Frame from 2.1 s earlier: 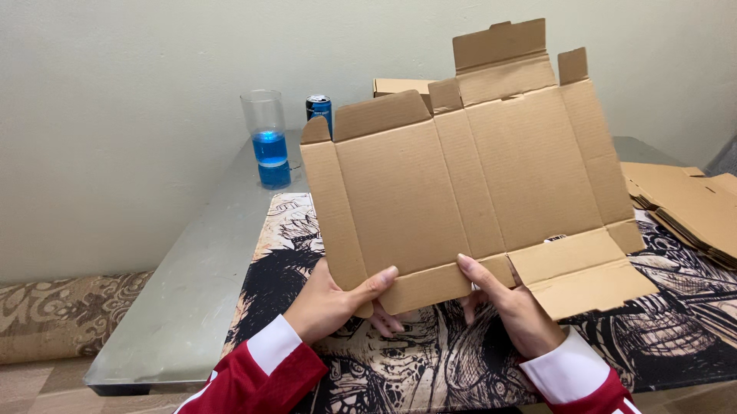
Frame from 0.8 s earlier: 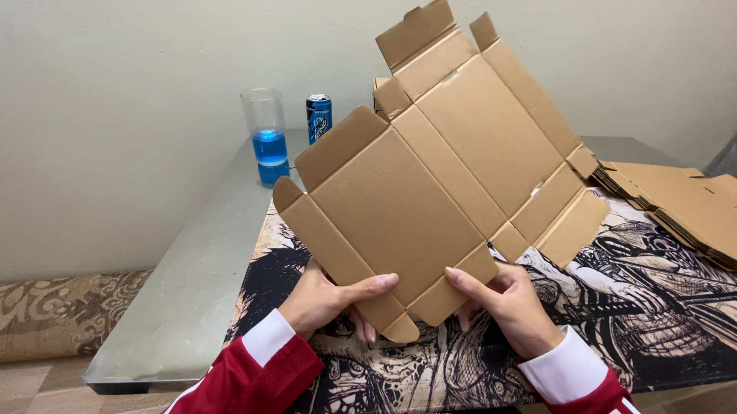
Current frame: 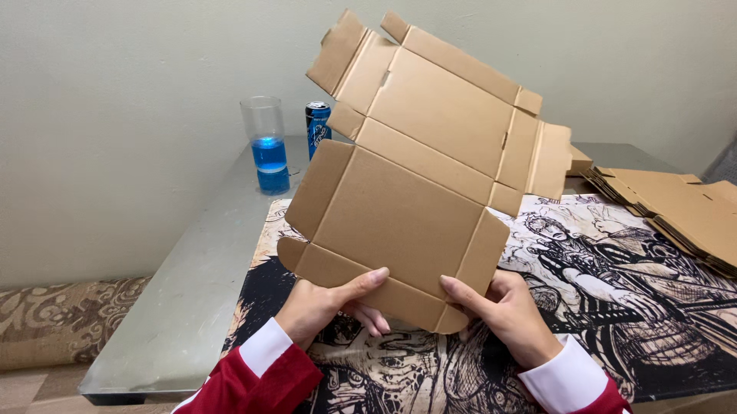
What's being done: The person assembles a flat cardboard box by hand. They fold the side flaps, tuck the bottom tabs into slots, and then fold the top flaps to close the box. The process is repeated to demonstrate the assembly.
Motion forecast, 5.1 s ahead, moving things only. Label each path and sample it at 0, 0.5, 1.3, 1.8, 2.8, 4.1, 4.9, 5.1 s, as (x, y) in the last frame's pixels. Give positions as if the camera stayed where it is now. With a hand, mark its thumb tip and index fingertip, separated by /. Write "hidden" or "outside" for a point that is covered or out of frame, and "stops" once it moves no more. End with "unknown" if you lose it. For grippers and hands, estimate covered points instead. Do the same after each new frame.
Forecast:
flat brown cardboard box blank: (426, 163) (431, 147) (422, 143) (415, 142) (421, 144) (404, 167) (372, 187) (358, 203)
left hand: (386, 277)/(382, 269) (372, 263)/(370, 260) (357, 253)/(363, 246) (376, 274)/(384, 260) (372, 270)/(379, 264) (385, 283)/(378, 257) (398, 299)/(392, 269) (401, 309)/(408, 327)
right hand: (447, 284)/(443, 284) (483, 255)/(477, 257) (475, 259)/(474, 252) (501, 245)/(495, 257) (483, 258)/(484, 257) (459, 279)/(460, 281) (453, 286)/(447, 263) (462, 272)/(452, 264)

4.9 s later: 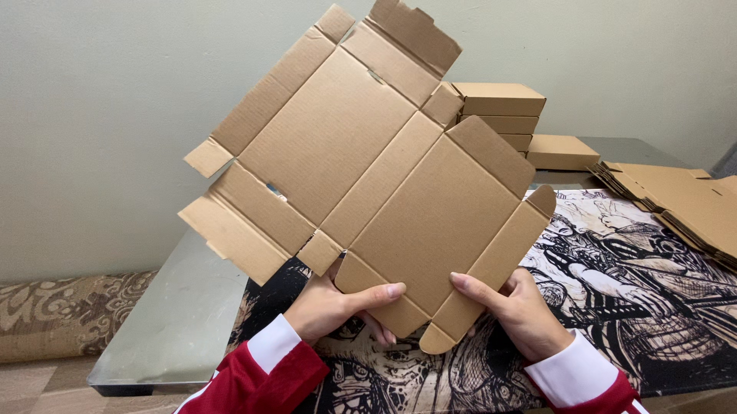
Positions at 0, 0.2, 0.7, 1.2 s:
flat brown cardboard box blank: (378, 182) (363, 197) (358, 186) (352, 185)
left hand: (403, 294)/(397, 264) (406, 304)/(413, 321) (407, 298)/(410, 325) (406, 297)/(404, 327)
right hand: (459, 281)/(452, 258) (468, 267)/(458, 259) (457, 280)/(447, 274) (455, 277)/(451, 276)

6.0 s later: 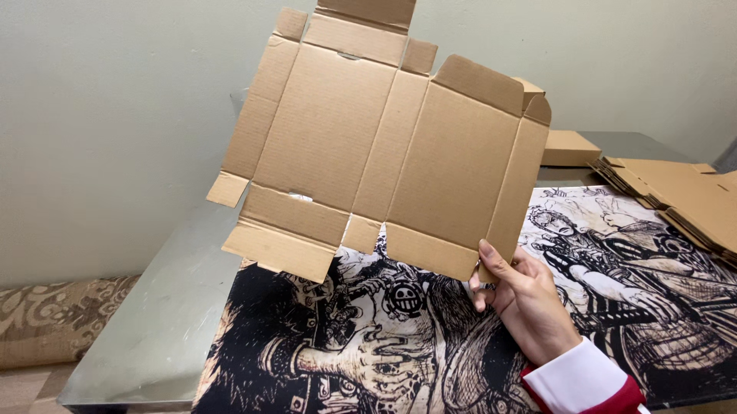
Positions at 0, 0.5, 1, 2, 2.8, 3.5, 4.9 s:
flat brown cardboard box blank: (386, 147) (382, 147) (396, 146) (401, 178) (409, 187) (425, 180) (450, 177)
right hand: (483, 251)/(480, 250) (482, 251)/(480, 250) (494, 248)/(497, 250) (522, 236)/(520, 245) (539, 234)/(539, 246) (524, 233)/(529, 237) (520, 235)/(533, 235)

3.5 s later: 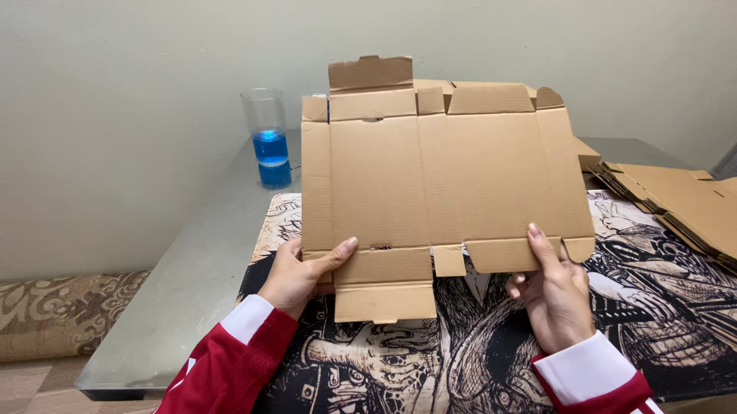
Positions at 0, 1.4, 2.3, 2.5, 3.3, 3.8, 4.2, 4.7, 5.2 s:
flat brown cardboard box blank: (435, 178) (459, 176) (449, 181) (454, 180) (467, 184) (459, 179) stops
left hand: (350, 244)/(345, 234) (331, 235)/(335, 230) (358, 245)/(356, 237) (361, 249)/(361, 241) (381, 300)/(384, 252) (373, 267)/(375, 253) (376, 273)/(374, 244) stops
right hand: (530, 231)/(534, 235) (526, 233)/(538, 233) (509, 239)/(512, 245) (506, 240)/(511, 249) (525, 233)/(540, 244) (495, 245)/(497, 247) (500, 242)/(494, 254) (512, 238)/(514, 257) (497, 244)/(504, 251)

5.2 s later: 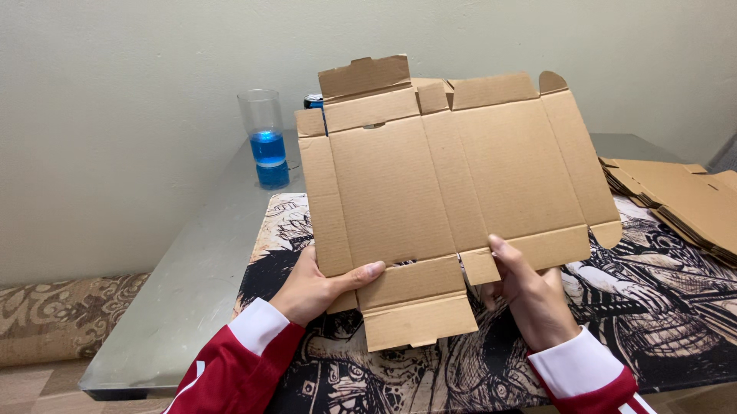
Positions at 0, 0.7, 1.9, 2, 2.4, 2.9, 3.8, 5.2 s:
flat brown cardboard box blank: (450, 178) (448, 181) (401, 149) (400, 142) (415, 138) (427, 147) (394, 148) (391, 134)
left hand: (376, 271)/(372, 243) (378, 274)/(375, 244) (369, 253)/(361, 230) (370, 252)/(360, 228) (387, 274)/(377, 245) (390, 290)/(384, 253) (393, 293)/(387, 270) (371, 252)/(380, 267)
right hand: (492, 240)/(499, 247) (476, 248)/(482, 235) (440, 271)/(429, 276) (441, 269)/(432, 279) (447, 265)/(439, 275) (429, 285)/(430, 291) (464, 252)/(457, 248) (459, 252)/(502, 276)

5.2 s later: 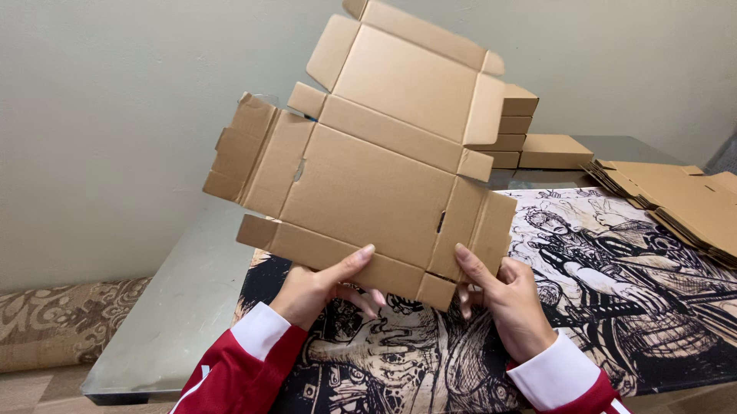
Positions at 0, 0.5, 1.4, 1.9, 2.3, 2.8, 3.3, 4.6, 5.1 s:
flat brown cardboard box blank: (389, 138) (403, 141) (408, 139) (416, 132) (415, 134) (415, 135) (414, 136) (441, 144) (438, 140)
left hand: (371, 254)/(379, 269) (363, 257)/(377, 255) (368, 252)/(363, 238) (380, 263)/(378, 252) stops
right hand: (458, 254)/(501, 278) (502, 233)/(500, 230) (482, 245)/(486, 253) (486, 240)/(500, 249) (484, 240)/(499, 246) (486, 241)/(501, 245) (485, 242)/(501, 249) (487, 243)/(478, 242) (482, 245)/(474, 246)

